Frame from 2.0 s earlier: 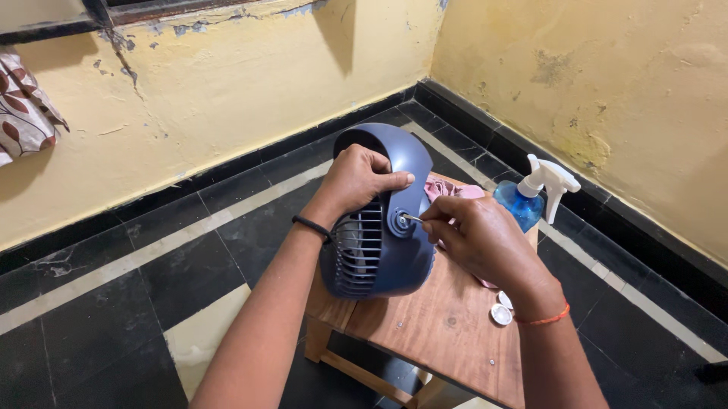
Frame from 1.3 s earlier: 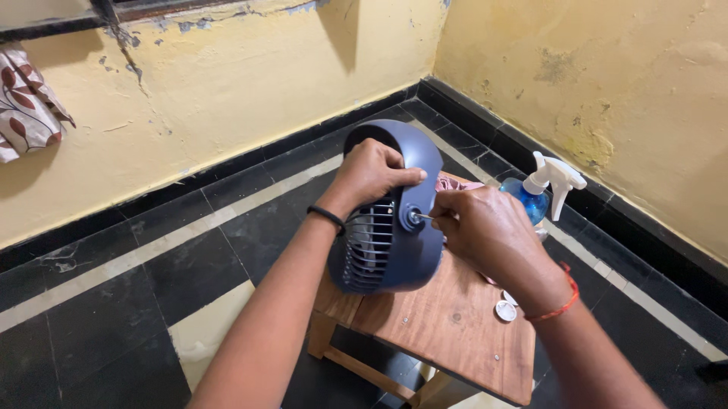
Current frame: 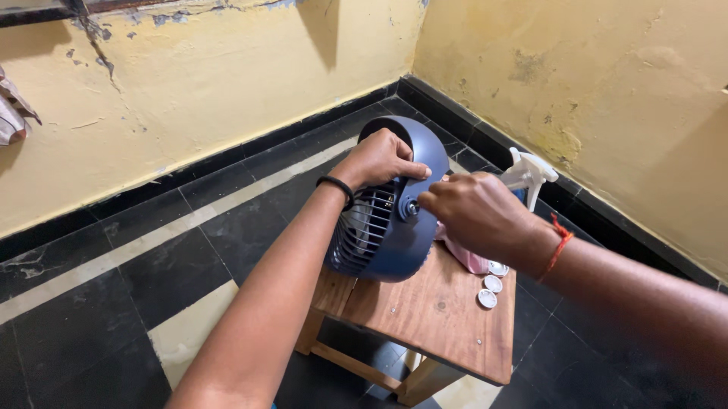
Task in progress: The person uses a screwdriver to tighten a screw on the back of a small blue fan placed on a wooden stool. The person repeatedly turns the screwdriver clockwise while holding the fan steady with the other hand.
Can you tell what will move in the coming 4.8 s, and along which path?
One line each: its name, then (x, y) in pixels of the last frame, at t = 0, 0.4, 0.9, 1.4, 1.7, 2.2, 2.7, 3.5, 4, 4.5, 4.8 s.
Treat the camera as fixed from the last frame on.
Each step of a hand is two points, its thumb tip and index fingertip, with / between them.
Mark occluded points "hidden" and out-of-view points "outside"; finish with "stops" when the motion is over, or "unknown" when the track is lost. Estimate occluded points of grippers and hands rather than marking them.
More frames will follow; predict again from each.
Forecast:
small blue fan: (387, 204) (393, 209) (397, 208) (393, 209) (369, 216) (362, 202) (368, 199) (369, 199) (367, 200) (367, 201) (377, 199)
clear-handled screwdriver: (464, 193) (471, 199) (472, 228) (493, 232) (471, 274) (456, 220) (422, 211) (428, 210) (426, 208) (428, 198) (443, 196)
left hand: (426, 174)/(405, 179) (433, 183)/(407, 184) (448, 194)/(427, 187) (445, 209)/(433, 198) (432, 239)/(428, 223) (392, 160)/(387, 168) (404, 158)/(387, 172) (405, 160)/(394, 170) (401, 156)/(392, 166) (398, 152)/(394, 163) (413, 154)/(402, 165)
right hand: (439, 212)/(438, 209) (445, 224)/(452, 217) (453, 233)/(449, 224) (456, 238)/(453, 239) (433, 276)/(435, 271) (447, 235)/(436, 206) (420, 219)/(410, 197) (426, 219)/(424, 208) (425, 219)/(415, 203) (430, 206)/(414, 193) (450, 200)/(429, 195)

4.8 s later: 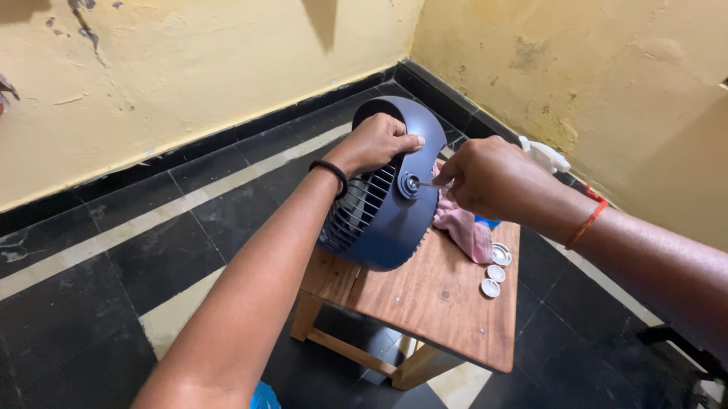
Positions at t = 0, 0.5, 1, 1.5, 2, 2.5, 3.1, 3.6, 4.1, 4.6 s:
small blue fan: (381, 189) (384, 193) (380, 194) (385, 192) (382, 192) (385, 192) (384, 195) (385, 194) (394, 194) (397, 195)
clear-handled screwdriver: (453, 187) (464, 184) (469, 164) (455, 194) (447, 207) (448, 203) (463, 169) (464, 177) (471, 179) (487, 197)
left hand: (421, 142)/(408, 154) (424, 150)/(404, 163) (419, 149)/(401, 164) (423, 151)/(406, 164) (423, 152)/(403, 165) (423, 151)/(405, 164) (422, 152)/(405, 166) (423, 153)/(404, 167) (434, 160)/(407, 166) (439, 163)/(419, 169)
right hand: (460, 192)/(438, 186) (447, 209)/(428, 191) (441, 199)/(439, 181) (449, 202)/(436, 193) (445, 214)/(436, 198) (445, 207)/(436, 197) (438, 202)/(432, 186) (447, 201)/(457, 190) (455, 207)/(451, 199) (473, 215)/(445, 194)

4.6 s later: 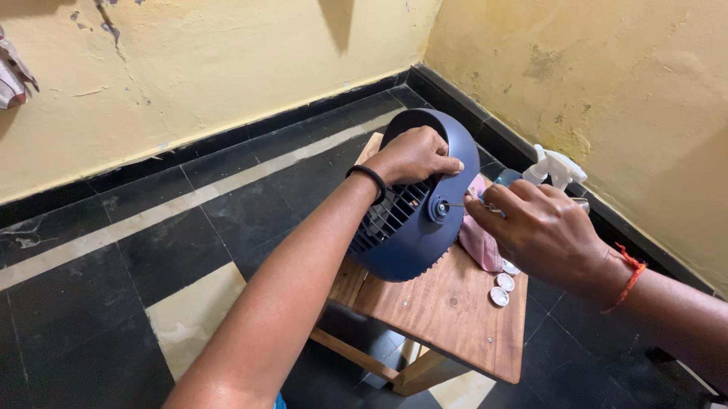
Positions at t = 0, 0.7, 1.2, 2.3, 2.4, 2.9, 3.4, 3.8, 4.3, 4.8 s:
clear-handled screwdriver: (510, 206) (507, 207) (485, 232) (500, 190) (504, 195) (479, 227) (508, 204) (516, 216) (488, 222) (488, 236)
left hand: (459, 168)/(437, 173) (459, 169)/(441, 174) (459, 170)/(438, 176) (458, 169)/(428, 174) (459, 168)/(431, 174) (459, 168)/(435, 174) (460, 165)/(441, 174) (470, 178)/(437, 178) (463, 172)/(437, 175) (471, 175)/(445, 178)
right hand: (494, 223)/(467, 200) (489, 226)/(463, 202) (471, 227)/(467, 227) (476, 214)/(481, 207) (472, 218)/(474, 204) (470, 227)/(468, 219) (477, 222)/(471, 206) (475, 240)/(490, 221) (473, 225)/(470, 213) (478, 235)/(475, 224)

